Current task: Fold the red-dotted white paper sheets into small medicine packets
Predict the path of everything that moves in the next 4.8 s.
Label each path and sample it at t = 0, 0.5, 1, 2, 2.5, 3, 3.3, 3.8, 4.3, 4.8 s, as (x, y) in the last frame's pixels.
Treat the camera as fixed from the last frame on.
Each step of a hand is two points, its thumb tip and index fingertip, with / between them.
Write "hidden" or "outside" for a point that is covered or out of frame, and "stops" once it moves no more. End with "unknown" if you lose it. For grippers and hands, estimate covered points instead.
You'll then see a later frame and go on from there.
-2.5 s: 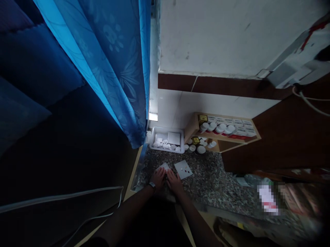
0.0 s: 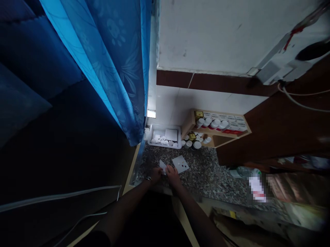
red-dotted white paper sheet: (163, 167) (162, 166) (162, 166) (162, 168) (163, 167) (163, 168) (163, 168) (163, 168) (163, 170) (163, 174)
left hand: (160, 173)/(163, 172) (159, 170)/(161, 166) (159, 169)/(159, 166) (160, 166)/(160, 166) (160, 165)/(160, 166) (160, 171)/(161, 172) (160, 172)/(161, 173) (161, 174)/(161, 174) (162, 174)/(161, 173) (161, 178)/(162, 176)
right hand: (168, 174)/(164, 169) (164, 172)/(164, 172) (164, 170)/(165, 171) (165, 171)/(164, 168) (165, 172)/(161, 167) (165, 174)/(162, 171) (165, 176)/(162, 172) (164, 169)/(164, 172) (164, 173)/(163, 175) (165, 171)/(166, 173)

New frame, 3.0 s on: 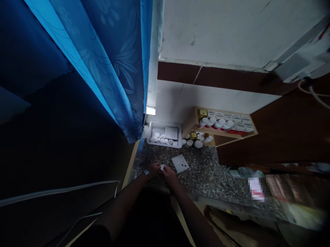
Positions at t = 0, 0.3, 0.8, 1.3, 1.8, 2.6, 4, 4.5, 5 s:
red-dotted white paper sheet: (162, 167) (162, 168) (163, 168) (163, 170) (163, 174) (165, 174) (164, 166) stops
left hand: (160, 170)/(160, 172) (159, 172)/(160, 173) (160, 173)/(160, 174) (161, 174)/(161, 173) (160, 178)/(161, 175) (159, 181)/(162, 175) (164, 168)/(162, 171) (165, 170)/(162, 169) (162, 166)/(160, 168)
right hand: (164, 174)/(161, 170) (165, 175)/(162, 171) (164, 169)/(163, 172) (163, 172)/(163, 174) (164, 171)/(165, 173) (173, 176)/(173, 171) (165, 168)/(164, 167) (164, 167)/(165, 171) (163, 170)/(165, 172)

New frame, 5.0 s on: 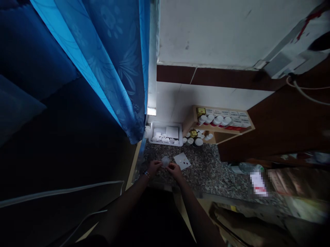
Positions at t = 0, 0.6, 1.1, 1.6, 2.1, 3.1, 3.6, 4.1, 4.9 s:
right hand: (166, 167)/(168, 169) (167, 166)/(167, 169) (170, 167)/(167, 160) (168, 167)/(165, 164) (167, 166)/(164, 164) (170, 160)/(170, 161) (170, 158)/(171, 163) (170, 165)/(167, 164) (170, 161)/(170, 167)

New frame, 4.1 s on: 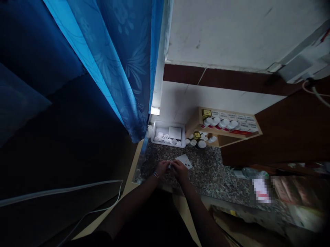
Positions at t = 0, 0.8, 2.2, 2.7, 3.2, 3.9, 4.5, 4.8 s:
red-dotted white paper sheet: (170, 165) (170, 166) (169, 162) (172, 164) (172, 161) (174, 159) (176, 158) (177, 157)
right hand: (172, 166)/(169, 165) (172, 162)/(172, 168) (170, 167)/(169, 170) (174, 170)/(170, 169) (174, 164)/(173, 166) (176, 162)/(175, 163) (177, 161)/(181, 157) (178, 161)/(181, 157)

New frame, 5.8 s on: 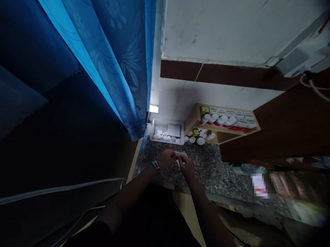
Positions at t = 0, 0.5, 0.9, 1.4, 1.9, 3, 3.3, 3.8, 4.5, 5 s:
red-dotted white paper sheet: (178, 154) (177, 154) (177, 153) (176, 155) (172, 160) (171, 159) (170, 158) (168, 164) (169, 154) (169, 137)
left hand: (175, 157)/(175, 158) (177, 156)/(175, 158) (176, 156)/(177, 157) (174, 158)/(175, 159) (170, 164)/(170, 165) (170, 160)/(170, 160) (168, 158)/(167, 154) (167, 161)/(167, 163) (160, 154)/(160, 158) (158, 154)/(159, 157)
right hand: (178, 157)/(175, 157) (179, 158)/(178, 153) (179, 158)/(178, 155) (177, 157)/(177, 156) (173, 161)/(173, 161) (172, 162)/(173, 159) (172, 160)/(175, 154) (171, 161)/(169, 165) (173, 153)/(171, 155) (172, 136)/(172, 137)

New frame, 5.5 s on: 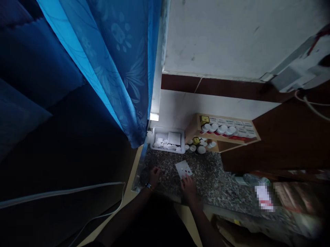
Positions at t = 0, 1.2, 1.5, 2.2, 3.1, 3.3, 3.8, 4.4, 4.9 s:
red-dotted white paper sheet: (184, 169) (165, 177) (166, 177) (167, 178) (167, 175) (167, 174) (167, 172) (166, 173) (167, 177)
left hand: (161, 168)/(160, 173) (164, 195)/(168, 186) (164, 195)/(167, 185) (166, 188)/(166, 185) (163, 175)/(164, 177) (163, 174)/(163, 174) (165, 185)/(165, 175) (166, 184)/(165, 174) (164, 183)/(164, 171)
right hand: (183, 181)/(181, 176) (168, 183)/(165, 175) (168, 186)/(165, 178) (173, 190)/(168, 183) (171, 177)/(171, 178) (170, 176)/(171, 177) (171, 174)/(171, 176) (167, 184)/(167, 174) (169, 188)/(167, 179)

